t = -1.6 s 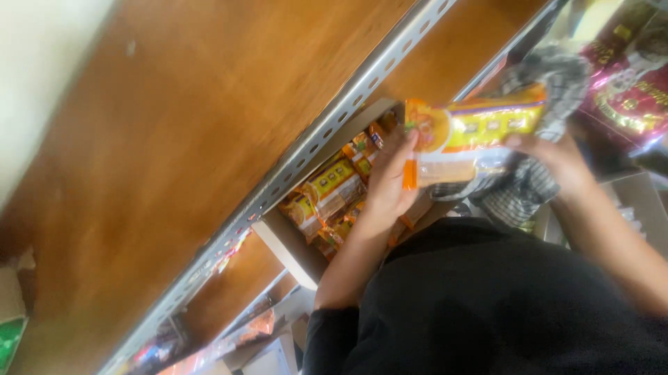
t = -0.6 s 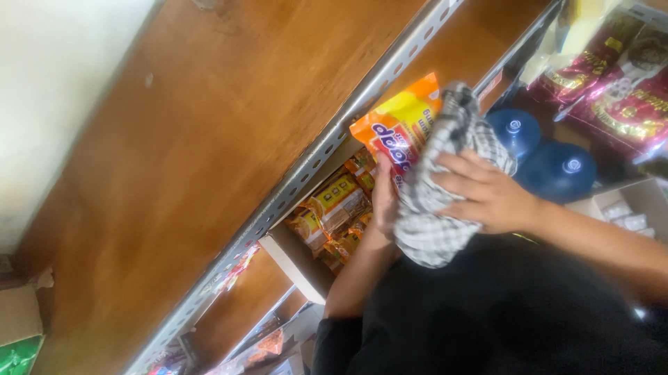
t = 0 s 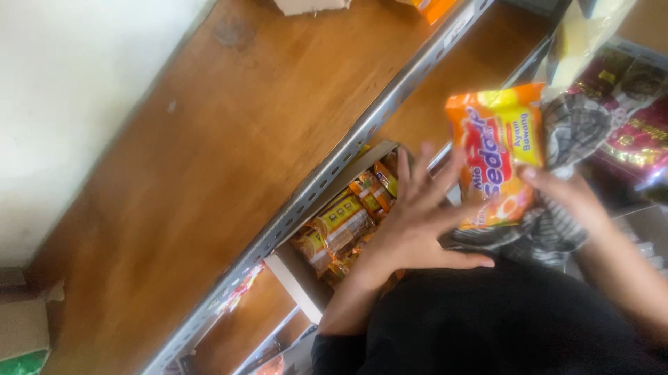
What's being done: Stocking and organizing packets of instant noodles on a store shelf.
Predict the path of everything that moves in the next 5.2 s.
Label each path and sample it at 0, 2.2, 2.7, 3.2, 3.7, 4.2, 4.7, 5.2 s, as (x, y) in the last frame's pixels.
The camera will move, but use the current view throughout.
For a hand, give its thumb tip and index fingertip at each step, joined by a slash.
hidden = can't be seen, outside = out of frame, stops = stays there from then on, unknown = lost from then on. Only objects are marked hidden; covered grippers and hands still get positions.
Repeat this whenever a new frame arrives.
checkered cloth: (553, 172) hidden hidden hidden (424, 190) (444, 180) (471, 156) (485, 165)
orange Mie Sedaap noodle packet: (496, 154) outside outside hidden hidden hidden hidden hidden
orange Mie Sedaap noodle packet: hidden (397, 218) (397, 218) (397, 218) (405, 228) (393, 204) (424, 188) (437, 185)
left hand: (493, 262)/(467, 189) (438, 32)/outside (441, 38)/outside (413, 169)/(421, 153) (391, 217)/(378, 220) (382, 215)/(381, 213) (381, 201)/(383, 200) (397, 209)/(393, 201)

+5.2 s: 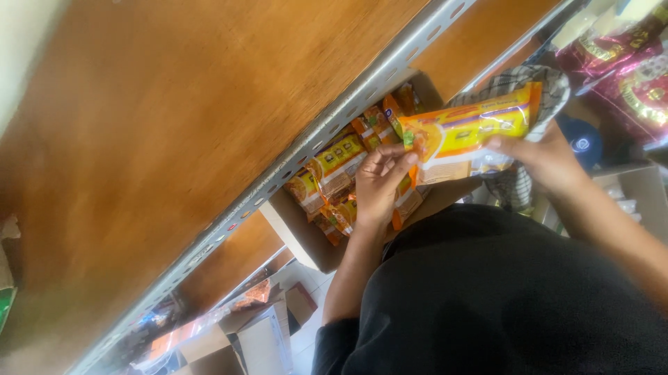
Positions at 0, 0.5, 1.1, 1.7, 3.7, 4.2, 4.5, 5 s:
checkered cloth: (527, 115) (539, 112) (528, 94) (479, 167) outside outside (471, 20) (449, 176)
orange Mie Sedaap noodle packet: (470, 135) (461, 138) (465, 147) (432, 121) outside hidden hidden hidden
left hand: (411, 159)/(406, 148) (411, 141)/(420, 111) (421, 162)/(438, 132) (415, 161)/(411, 129) (398, 207)/(382, 146) (391, 204)/(387, 157) (391, 205)/(387, 161) (420, 196)/(388, 126)
right hand: (494, 143)/(500, 111) (514, 122)/(512, 107) (496, 121)/(504, 83) (472, 191)/(445, 185) outside outside unknown

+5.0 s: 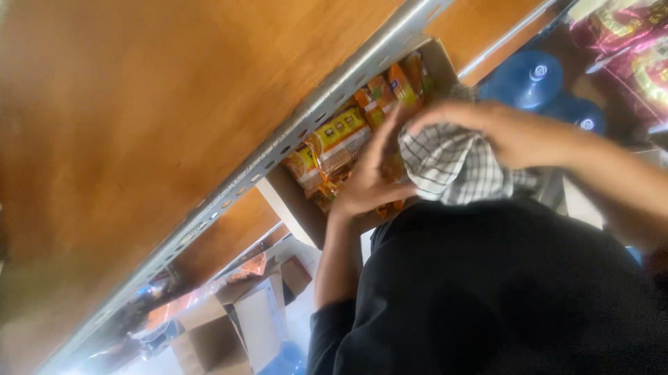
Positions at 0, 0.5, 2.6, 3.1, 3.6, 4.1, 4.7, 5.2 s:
checkered cloth: (454, 161) (484, 149) (514, 90) (559, 126) (467, 121) (502, 160) (574, 63) (649, 54)
orange Mie Sedaap noodle packet: hidden hidden (444, 132) (459, 102) (423, 158) (386, 111) outside outside
left hand: (424, 182)/(394, 108) (443, 154)/(456, 136) (408, 152)/(423, 109) (406, 156)/(384, 100) (399, 152)/(418, 140) (335, 138)/(393, 84) (476, 49)/outside outside
right hand: (463, 150)/(411, 129) (479, 169)/(474, 111) (493, 74)/(489, 114) (487, 140)/(506, 100) (438, 145)/(433, 113) (483, 171)/(473, 141) (571, 53)/(569, 31) (589, 71)/(643, 5)

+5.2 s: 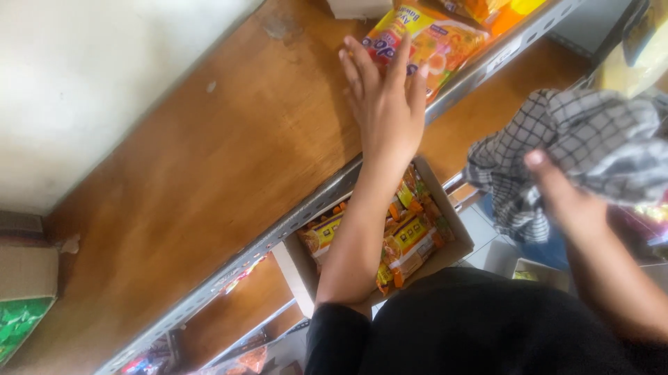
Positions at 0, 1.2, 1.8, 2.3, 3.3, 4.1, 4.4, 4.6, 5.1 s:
checkered cloth: (569, 151) (455, 213) (495, 198) (472, 200) (438, 201) (447, 247) (441, 214) (433, 226) (503, 232)
orange Mie Sedaap noodle packet: (423, 47) hidden hidden hidden hidden (397, 99) stops
orange Mie Sedaap noodle packet: (410, 245) hidden (398, 233) (406, 213) (403, 216) (397, 197) (405, 230) (411, 215) (382, 207)
left hand: (428, 75)/(408, 34) (425, 235)/(422, 215) (378, 238)/(373, 237) (365, 212)/(366, 207) (396, 227)/(410, 232) (377, 223)/(414, 213) (388, 226)/(419, 229) (395, 233)/(416, 219) (339, 219)/(384, 178)
right hand: (529, 161)/(558, 122) (463, 234)/(449, 184) (490, 192)/(496, 168) (459, 202)/(462, 185) (425, 214)/(419, 192) (438, 263)/(416, 270) (437, 269)/(397, 237) (421, 236)/(403, 217) (490, 239)/(472, 221)

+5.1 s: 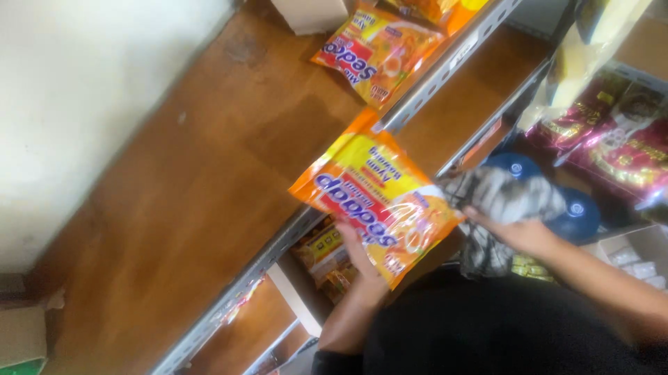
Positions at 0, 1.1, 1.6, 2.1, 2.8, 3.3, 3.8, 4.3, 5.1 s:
checkered cloth: (499, 208) hidden (531, 26) (398, 191) (436, 170) (435, 172) (452, 149) (452, 141) (398, 195)
orange Mie Sedaap noodle packet: (376, 198) outside hidden hidden hidden hidden hidden hidden hidden
orange Mie Sedaap noodle packet: hidden (379, 251) (379, 251) (377, 241) (374, 228) (366, 211) (412, 184) (413, 183) (415, 155)
left hand: (334, 217)/(374, 170) (345, 202)/(312, 159) (355, 215)/(353, 188) (392, 198)/(392, 181) (370, 235)/(360, 236) (351, 231)/(346, 235) (373, 210)/(373, 203) (374, 210)/(373, 193) (393, 211)/(406, 194)

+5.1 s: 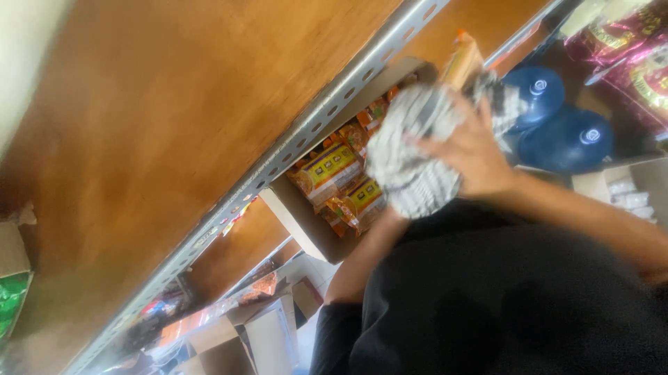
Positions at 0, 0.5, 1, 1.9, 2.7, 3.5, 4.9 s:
checkered cloth: (423, 146) (520, 79) (470, 206) (559, 154) (526, 151) outside (432, 144)
orange Mie Sedaap noodle packet: (449, 94) (455, 134) (465, 110) (455, 126) (473, 56) hidden hidden
left hand: (409, 159)/(425, 138) (397, 132)/(412, 98) (436, 144)/(465, 139) (405, 146)/(448, 104) (469, 121)/(427, 50) outside (344, 183)/(311, 156)
right hand: (419, 176)/(407, 145) (499, 119)/(504, 82) (467, 194)/(459, 166) (541, 157)/(530, 127) (506, 158)/(490, 161) outside (446, 150)/(432, 130)

